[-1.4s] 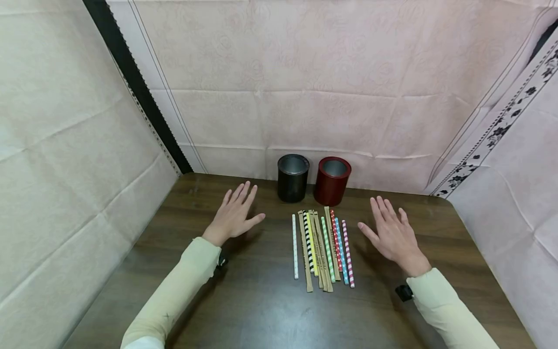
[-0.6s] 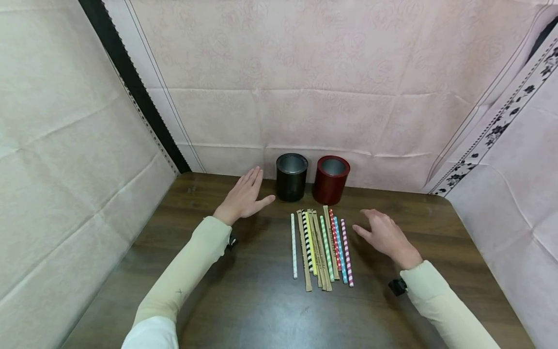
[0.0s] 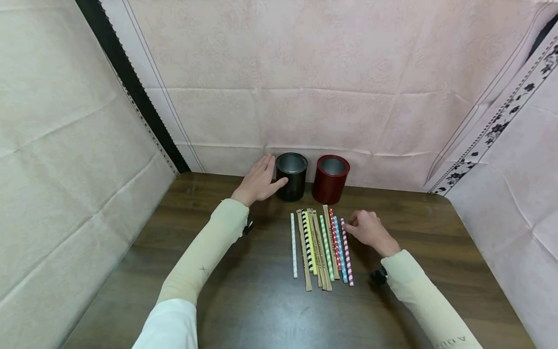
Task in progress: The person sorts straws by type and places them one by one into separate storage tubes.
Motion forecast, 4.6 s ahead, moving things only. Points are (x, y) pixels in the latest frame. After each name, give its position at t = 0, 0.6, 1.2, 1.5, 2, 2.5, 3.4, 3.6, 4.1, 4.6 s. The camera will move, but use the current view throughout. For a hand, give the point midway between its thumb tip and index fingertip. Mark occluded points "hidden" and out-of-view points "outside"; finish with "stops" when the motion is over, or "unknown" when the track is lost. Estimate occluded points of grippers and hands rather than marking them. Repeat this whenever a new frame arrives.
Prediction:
pink and white striped straw: (347, 252) (347, 252) (354, 252) (353, 252) (352, 247) (350, 228) (343, 174) (337, 163) (313, 140) (296, 142)
right hand: (345, 224) (341, 225) (341, 227) (340, 228) (340, 219) (341, 199) (343, 147) (338, 136) (317, 116) (299, 125)

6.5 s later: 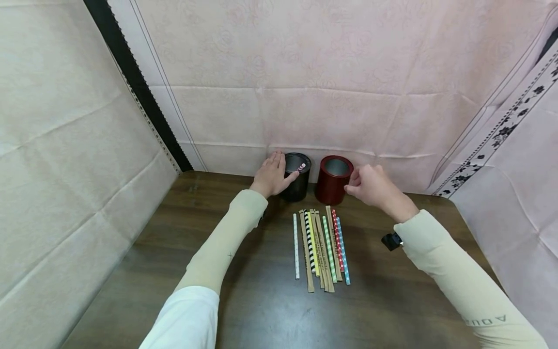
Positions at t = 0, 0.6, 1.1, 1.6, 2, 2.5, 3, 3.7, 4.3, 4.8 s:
blue patterned straw: (343, 251) (343, 251) (343, 251) (343, 250) (344, 248) (345, 247) (349, 243) (352, 221) (349, 182) (341, 151)
right hand: (347, 186) (345, 220) (342, 226) (341, 226) (341, 224) (340, 224) (344, 219) (345, 194) (350, 156) (347, 128)

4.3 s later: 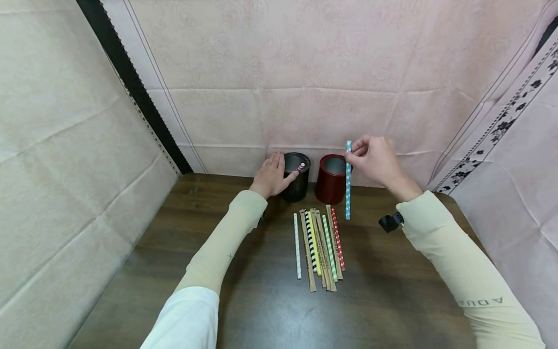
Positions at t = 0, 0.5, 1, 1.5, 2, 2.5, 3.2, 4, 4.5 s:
blue patterned straw: (348, 180) (339, 149) (323, 128) (306, 135) (304, 158) stops
right hand: (348, 155) (344, 127) (331, 111) (311, 119) (310, 135) (330, 150) (339, 199) (336, 220) (336, 221)

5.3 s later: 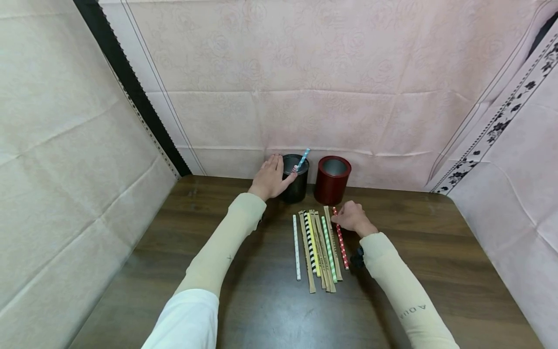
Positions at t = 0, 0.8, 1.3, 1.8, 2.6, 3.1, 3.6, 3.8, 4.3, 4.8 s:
red patterned straw: (341, 238) (346, 228) (342, 208) (341, 185) (324, 142) (307, 145) (297, 169) stops
right hand: (335, 222) (340, 210) (338, 186) (341, 164) (330, 131) (311, 137) (316, 150) (321, 160) (328, 188) (329, 212)

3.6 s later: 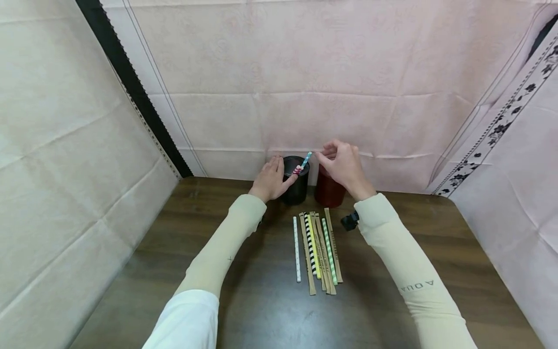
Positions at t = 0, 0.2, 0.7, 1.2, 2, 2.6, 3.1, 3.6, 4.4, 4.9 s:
green and white striped straw: (330, 251) (330, 251) (330, 251) (330, 251) (330, 251) (329, 249) (330, 248) (331, 245) (332, 224) (331, 199)
right hand: (317, 152) (322, 161) (328, 189) (330, 214) (325, 227) (324, 226) (325, 225) (327, 221) (324, 197) (327, 170)

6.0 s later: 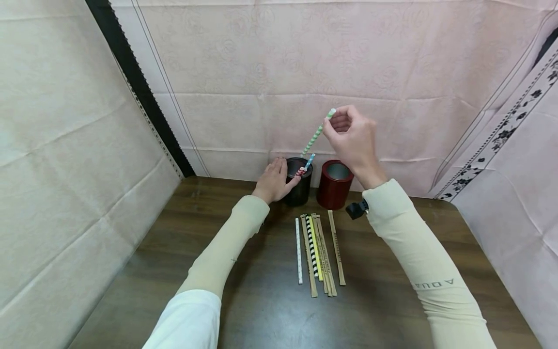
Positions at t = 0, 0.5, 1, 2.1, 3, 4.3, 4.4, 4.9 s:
green and white striped straw: (317, 134) (304, 145) (290, 170) stops
white pale-patterned straw: (298, 251) (298, 251) (298, 251) (298, 251) (298, 251) (299, 248) (300, 247) (308, 242)
right hand: (326, 119) (310, 132) (309, 141) (304, 192) (298, 227) (295, 224) (295, 223) (304, 218)

